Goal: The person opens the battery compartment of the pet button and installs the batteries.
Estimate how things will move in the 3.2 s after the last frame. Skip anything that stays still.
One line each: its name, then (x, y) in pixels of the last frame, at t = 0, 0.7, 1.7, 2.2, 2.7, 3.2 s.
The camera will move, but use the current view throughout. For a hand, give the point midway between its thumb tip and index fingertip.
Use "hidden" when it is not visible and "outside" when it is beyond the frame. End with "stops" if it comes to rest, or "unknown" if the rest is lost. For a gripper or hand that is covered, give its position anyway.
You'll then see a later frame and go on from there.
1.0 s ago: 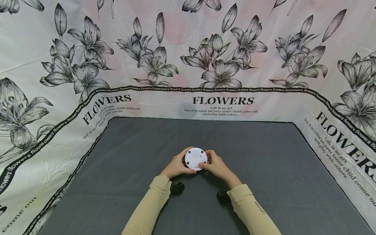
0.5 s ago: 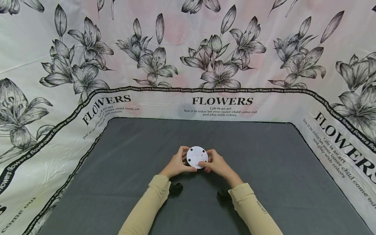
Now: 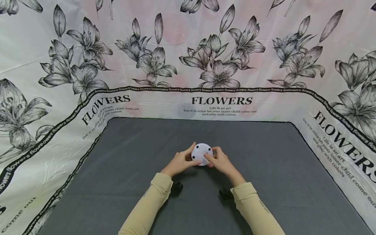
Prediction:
left hand: (201, 151) (198, 142) (202, 155) (202, 156) (202, 157) (196, 157)
right hand: (210, 151) (212, 146) (209, 154) (208, 156) (209, 156) (218, 155)

